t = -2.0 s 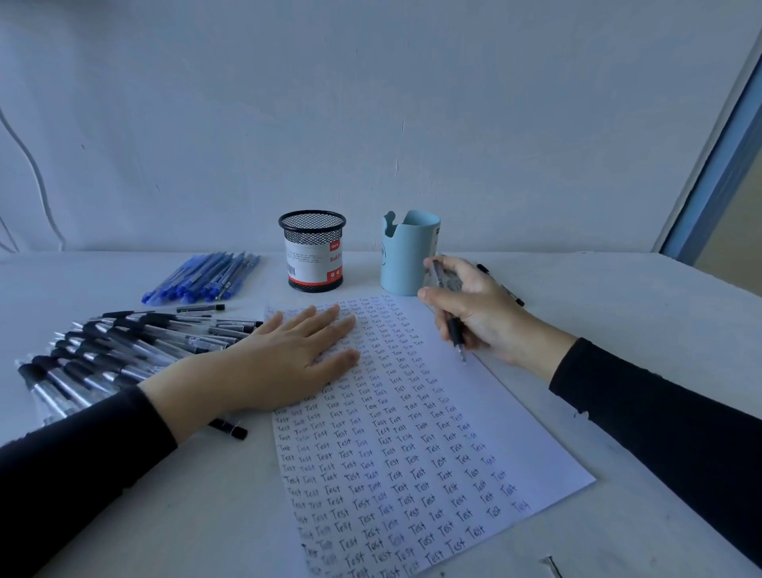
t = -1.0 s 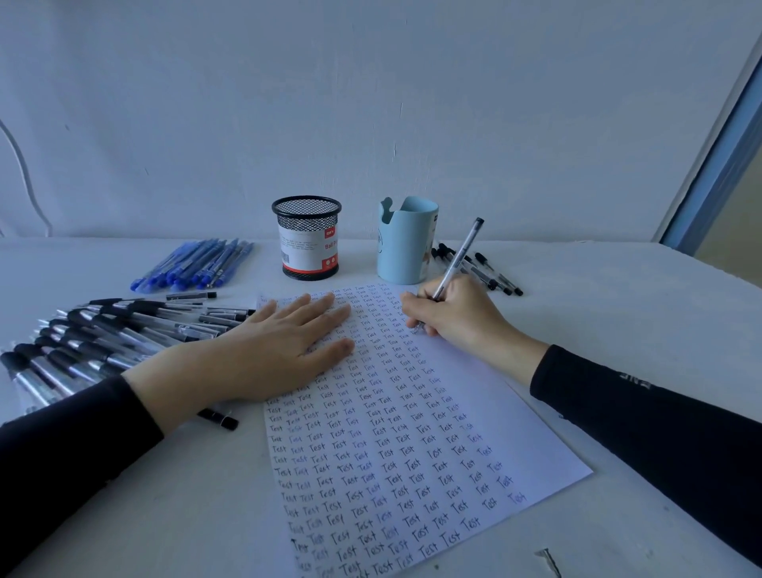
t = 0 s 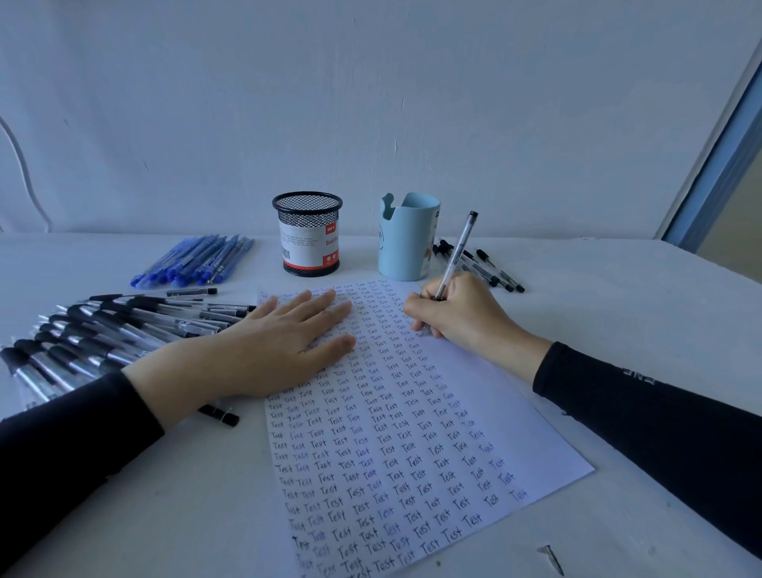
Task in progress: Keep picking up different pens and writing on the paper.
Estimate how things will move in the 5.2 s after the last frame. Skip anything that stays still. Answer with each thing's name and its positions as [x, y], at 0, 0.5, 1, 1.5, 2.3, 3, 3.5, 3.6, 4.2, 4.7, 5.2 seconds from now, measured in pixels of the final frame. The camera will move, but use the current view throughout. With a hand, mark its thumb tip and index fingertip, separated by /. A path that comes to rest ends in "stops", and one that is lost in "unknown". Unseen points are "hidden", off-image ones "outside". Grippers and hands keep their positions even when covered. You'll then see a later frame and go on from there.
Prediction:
clear pen with black grip: [452, 267] [453, 266] [469, 261] [455, 261] [493, 260] hidden hidden hidden hidden hidden hidden
clear pen with black grip: [169, 293] [169, 293] [169, 293] [169, 293] [169, 293] [169, 293] [172, 291] [175, 291] [341, 324] [464, 249] [478, 274]
left hand: [353, 344]/[357, 300] [352, 343]/[357, 300] [353, 344]/[358, 300] [352, 343]/[357, 301] [352, 343]/[360, 301] [351, 312]/[352, 296] [204, 286]/[210, 290] [197, 283]/[210, 288] [341, 307]/[350, 287] [350, 324]/[354, 307] [353, 341]/[362, 314]
right hand: [409, 301]/[421, 327] [413, 300]/[425, 325] [431, 250]/[426, 306] [451, 227]/[433, 238] [488, 266]/[484, 258] [404, 315]/[396, 305] [407, 314]/[394, 309] [408, 314]/[393, 309] [385, 309]/[383, 305] [478, 206]/[463, 210] [474, 203]/[443, 227]

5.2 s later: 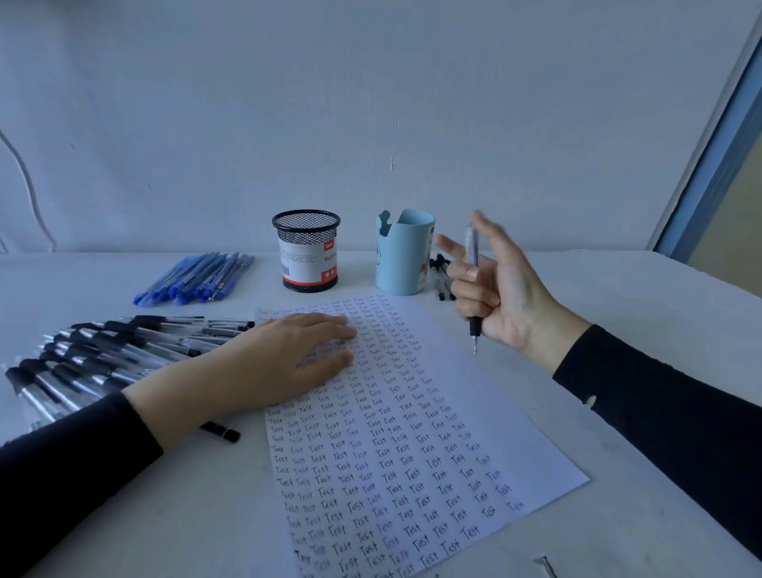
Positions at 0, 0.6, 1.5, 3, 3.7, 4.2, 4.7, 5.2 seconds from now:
clear pen with black grip: [473, 288] [456, 294] [457, 292] [463, 282] [455, 278] [490, 261] hidden hidden
left hand: [352, 356]/[360, 329] [350, 354]/[361, 329] [349, 356]/[361, 330] [350, 356]/[361, 329] [350, 356]/[361, 329] [350, 355]/[360, 329] [352, 355]/[363, 327] [234, 322]/[242, 320]
right hand: [466, 220]/[438, 244] [433, 287]/[398, 301] [410, 319]/[436, 337] [423, 281]/[436, 323] [446, 244]/[434, 256] [496, 268]/[482, 260] [427, 301]/[414, 288] [406, 326]/[388, 319]

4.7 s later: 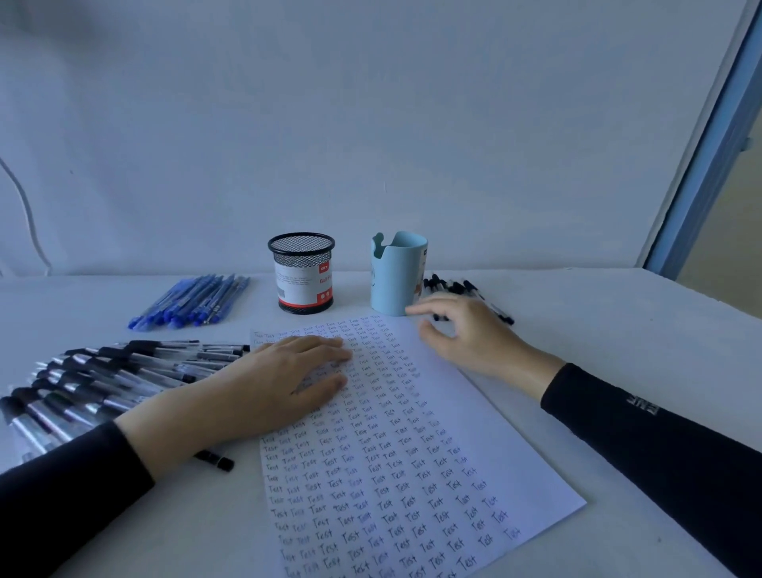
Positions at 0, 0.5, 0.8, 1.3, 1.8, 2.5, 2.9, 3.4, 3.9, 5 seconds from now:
clear pen with black grip: hidden hidden [204, 344] [202, 347] [198, 341] [335, 362] [466, 298] [480, 311] [470, 310] [446, 314]
left hand: [346, 378]/[357, 350] [229, 346]/[237, 344] [224, 337]/[229, 340] [227, 334]/[238, 336] [231, 335]/[232, 336] [330, 347]/[339, 327] [350, 400]/[361, 350] stops
right hand: [421, 323]/[408, 310] [400, 347]/[382, 340] [400, 348]/[382, 342] [403, 348]/[381, 342] [402, 348]/[381, 342] [365, 381]/[366, 364] [470, 243]/[444, 241] [444, 270]/[428, 269] [406, 324]/[416, 330] [408, 345]/[439, 358]

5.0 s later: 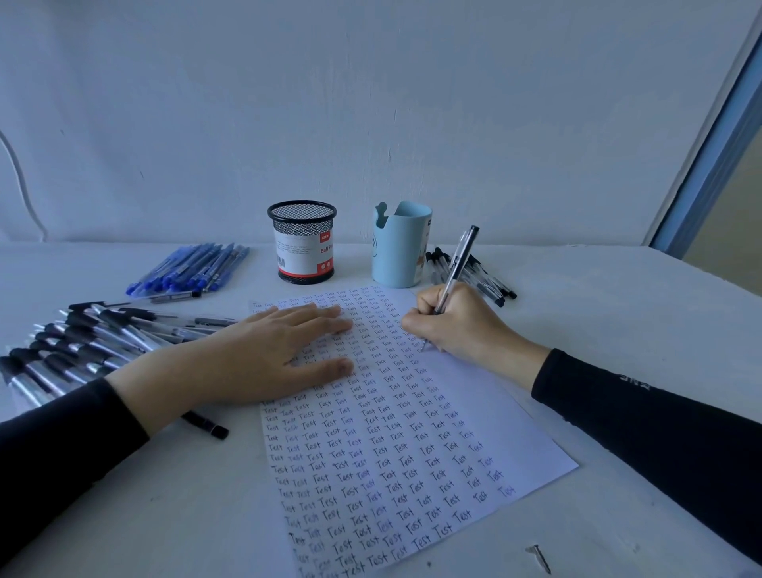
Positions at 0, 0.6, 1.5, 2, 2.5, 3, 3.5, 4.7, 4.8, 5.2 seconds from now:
clear pen with black grip: [450, 285] [453, 284] [459, 268] [463, 255] [483, 265] hidden hidden hidden hidden hidden
clear pen with black grip: hidden hidden hidden hidden hidden hidden [192, 323] [330, 351] [335, 350] [407, 276]
left hand: [350, 367]/[361, 317] [349, 366]/[359, 318] [351, 365]/[363, 316] [351, 365]/[363, 316] [350, 365]/[361, 316] [346, 337]/[357, 303] [218, 322]/[228, 317] [371, 356]/[378, 334] [346, 325]/[355, 306] [322, 306]/[330, 301]
right hand: [410, 316]/[441, 329] [413, 314]/[447, 324] [451, 234]/[421, 258] [454, 232]/[435, 232] [483, 268]/[468, 265] [415, 301]/[399, 293] [410, 311]/[392, 309] [402, 307]/[389, 305] [382, 330]/[374, 319] [431, 242]/[430, 249]

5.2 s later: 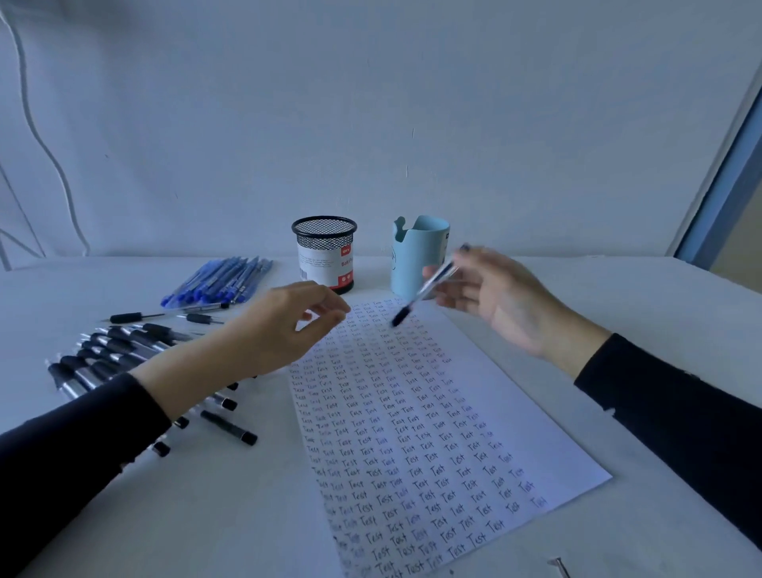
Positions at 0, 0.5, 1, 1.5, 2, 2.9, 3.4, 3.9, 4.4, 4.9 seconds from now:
clear pen with black grip: [426, 288] [503, 304] [460, 299] [491, 298] [483, 303] [485, 299] [488, 299] [496, 292] [515, 255] [492, 290]
left hand: [344, 317]/[351, 313] [374, 389]/[388, 341] stops
right hand: [449, 256]/[448, 263] [502, 235]/[467, 265] [444, 276]/[415, 307] [434, 325]/[466, 345] [437, 335]/[462, 354] [443, 337]/[467, 354] [444, 335]/[473, 352] [486, 261]/[457, 273] [511, 259]/[513, 252] [480, 292]/[481, 282]

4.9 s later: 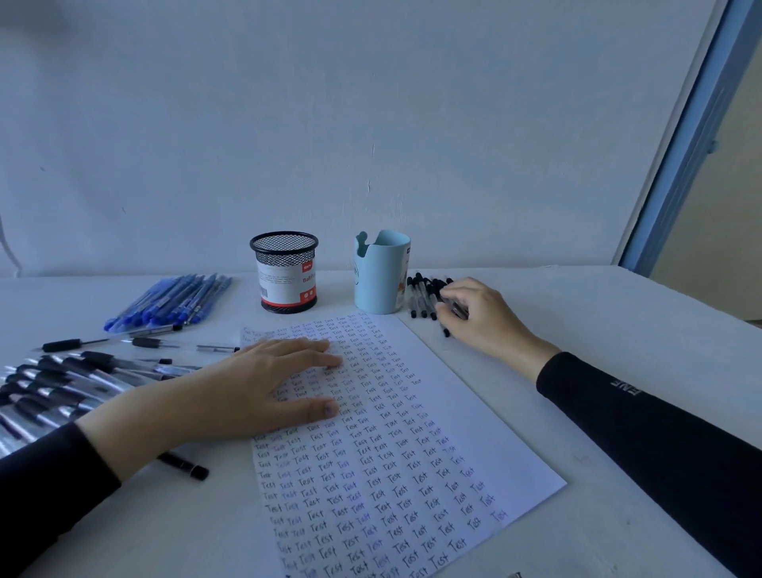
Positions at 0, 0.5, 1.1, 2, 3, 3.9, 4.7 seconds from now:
clear pen with black grip: [181, 346] [181, 346] [241, 289] [365, 335] [435, 318] [454, 320] [452, 321]
left hand: [334, 411]/[351, 357] [238, 334]/[254, 319] [248, 291]/[260, 281] [307, 348]/[310, 335] [336, 412]/[347, 355] stops
right hand: [442, 305]/[442, 295] [406, 341]/[391, 342] [408, 343]/[392, 345] [409, 292]/[409, 299] [445, 282]/[400, 305] [409, 352]/[439, 367] [404, 355]/[440, 368]

